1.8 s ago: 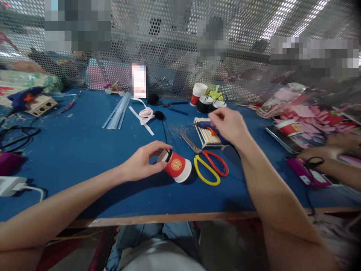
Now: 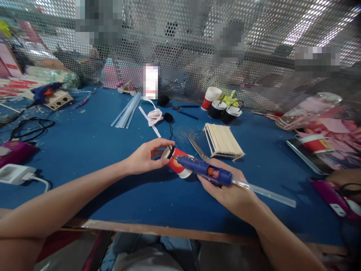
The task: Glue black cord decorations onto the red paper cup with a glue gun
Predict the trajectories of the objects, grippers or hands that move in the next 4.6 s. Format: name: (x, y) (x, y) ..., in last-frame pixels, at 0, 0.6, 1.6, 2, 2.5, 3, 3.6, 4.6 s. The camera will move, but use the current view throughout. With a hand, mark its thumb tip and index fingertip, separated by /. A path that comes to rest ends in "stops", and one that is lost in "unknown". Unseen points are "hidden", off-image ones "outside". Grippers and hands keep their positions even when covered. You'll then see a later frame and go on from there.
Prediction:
blue hot glue gun: (209, 172) (209, 173) (212, 172) (215, 166) (215, 163) (213, 168) (212, 172) (222, 147)
right hand: (201, 175)/(204, 176) (202, 175)/(208, 179) (204, 177)/(208, 180) (206, 171)/(209, 173) (208, 169)/(206, 171) unknown

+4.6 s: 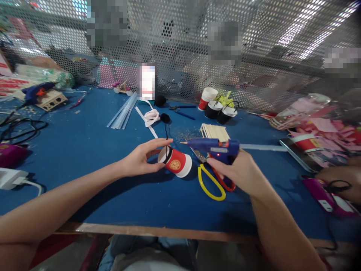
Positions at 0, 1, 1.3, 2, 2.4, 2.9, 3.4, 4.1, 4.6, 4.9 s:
red paper cup: (176, 162) (176, 163) (177, 165) (179, 170) (180, 171) (175, 169) (173, 170) (172, 172) (180, 178) (180, 177)
blue hot glue gun: (217, 148) (224, 139) stops
black cord strand: (167, 135) (167, 136) (167, 135) (178, 141) (176, 141) (176, 143) (172, 143) (172, 145) (174, 144) (171, 134)
left hand: (163, 166)/(173, 143) (164, 167)/(174, 142) (164, 169)/(175, 141) (167, 173)/(176, 145) (166, 174)/(176, 148) (173, 179)/(174, 147) (173, 178)/(174, 152) (169, 171)/(172, 151) (171, 177)/(173, 156) (170, 177)/(173, 148)
right hand: (209, 157)/(210, 156) (168, 148)/(168, 148) (169, 147)/(168, 148) (177, 150)/(180, 152) (178, 150)/(180, 155) (178, 154)/(179, 157) (176, 157)/(178, 160) (174, 161)/(176, 165) (174, 127)/(174, 124) (171, 102)/(171, 98)

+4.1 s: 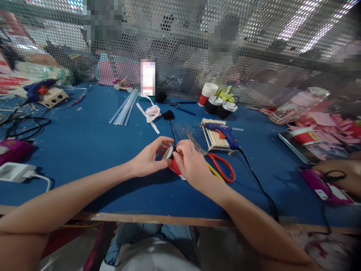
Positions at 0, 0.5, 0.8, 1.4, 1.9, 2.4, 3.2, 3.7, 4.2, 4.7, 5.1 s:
red paper cup: (175, 163) (183, 169) (183, 169) (184, 171) (185, 168) (183, 164) (177, 153) (178, 154) stops
blue hot glue gun: (225, 132) (225, 132) (225, 132) (226, 131) (226, 131) (228, 122) (210, 158) (208, 163) (210, 162) (211, 160) (213, 158)
black cord strand: (174, 139) (176, 137) (173, 128) (170, 126) stops
left hand: (172, 163)/(174, 144) (174, 168)/(176, 148) (173, 168)/(175, 141) (172, 171)/(183, 151) (172, 168)/(183, 150) (172, 164)/(179, 148) (168, 155)/(174, 138) (168, 155)/(174, 138) (168, 157)/(175, 139) (166, 159)/(177, 140) (164, 159)/(177, 141)
right hand: (177, 153)/(178, 157) (175, 122)/(176, 119) (173, 97)/(172, 93) (178, 92)/(178, 95) (229, 138)/(230, 138) (228, 136)/(233, 129) (204, 162)/(200, 165) (203, 169)/(199, 167) (204, 167)/(200, 167) (206, 167)/(203, 168) (207, 162)/(201, 165)

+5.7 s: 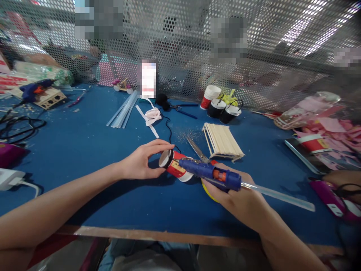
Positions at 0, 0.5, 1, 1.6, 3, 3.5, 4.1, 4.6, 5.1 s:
red paper cup: (177, 166) (177, 163) (178, 165) (177, 163) (179, 166) (180, 168) (183, 174) stops
blue hot glue gun: (214, 174) (212, 174) (214, 169) (212, 170) (228, 140) stops
black cord strand: (170, 131) (170, 131) (170, 131) (170, 131) (170, 131) (169, 132) (176, 148) (175, 145) (174, 145)
left hand: (163, 168)/(176, 148) (164, 166)/(176, 147) (164, 168)/(176, 148) (164, 167)/(175, 145) (165, 169)/(176, 146) (166, 172)/(177, 140) (169, 177)/(179, 148) (168, 179)/(181, 153) (170, 181)/(181, 151)
right hand: (210, 177)/(205, 179) (207, 180)/(203, 181) (210, 173)/(203, 176) (208, 174)/(203, 176) (215, 136)/(216, 137) (173, 148)/(174, 151) (181, 148)/(186, 152) (179, 152)/(184, 158) (181, 154)/(185, 159)

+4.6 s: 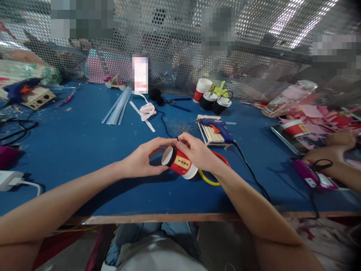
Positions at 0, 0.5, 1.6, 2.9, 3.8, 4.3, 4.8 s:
red paper cup: (180, 162) (179, 161) (173, 162) (181, 163) (179, 158) (174, 154) (174, 153)
blue hot glue gun: (219, 127) (219, 127) (219, 127) (219, 127) (227, 123) (208, 156) (205, 160)
black cord strand: (171, 135) (170, 136) (166, 133) (164, 126) stops
left hand: (166, 167)/(177, 142) (168, 169)/(176, 141) (175, 173)/(175, 142) (169, 166)/(177, 142) (166, 162)/(171, 145) (165, 156)/(169, 140) (166, 156)/(169, 140)
right hand: (175, 142)/(180, 147) (177, 144)/(181, 148) (175, 149)/(178, 154) (207, 116)/(208, 121) (217, 134)/(217, 133) (203, 163)/(198, 163) (200, 168)/(198, 163)

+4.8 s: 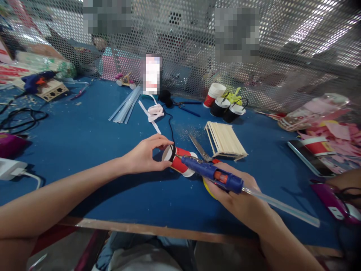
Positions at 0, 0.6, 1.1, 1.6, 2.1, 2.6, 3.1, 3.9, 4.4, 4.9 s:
red paper cup: (180, 161) (181, 160) (181, 164) (181, 165) (181, 160) (181, 164) (182, 162) (183, 165) stops
blue hot glue gun: (216, 175) (215, 178) (220, 170) (219, 168) (215, 178) (221, 166) (225, 153) (237, 139) stops
black cord strand: (171, 129) (171, 129) (171, 129) (171, 129) (171, 129) (171, 129) (171, 129) (171, 129) (176, 135) (192, 143)
left hand: (170, 163)/(175, 145) (170, 164)/(176, 145) (169, 167)/(179, 147) (169, 168)/(179, 147) (170, 164)/(175, 145) (169, 168)/(179, 147) (168, 167)/(179, 147) (168, 170)/(181, 149) (169, 173)/(185, 153) (170, 171)/(179, 149)
right hand: (208, 181)/(206, 176) (208, 183)/(205, 178) (213, 175)/(209, 177) (214, 172)/(208, 174) (208, 183)/(205, 180) (213, 169)/(208, 169) (215, 160)/(215, 157) (202, 136)/(198, 146) (178, 143)/(179, 146) (199, 135)/(199, 138)

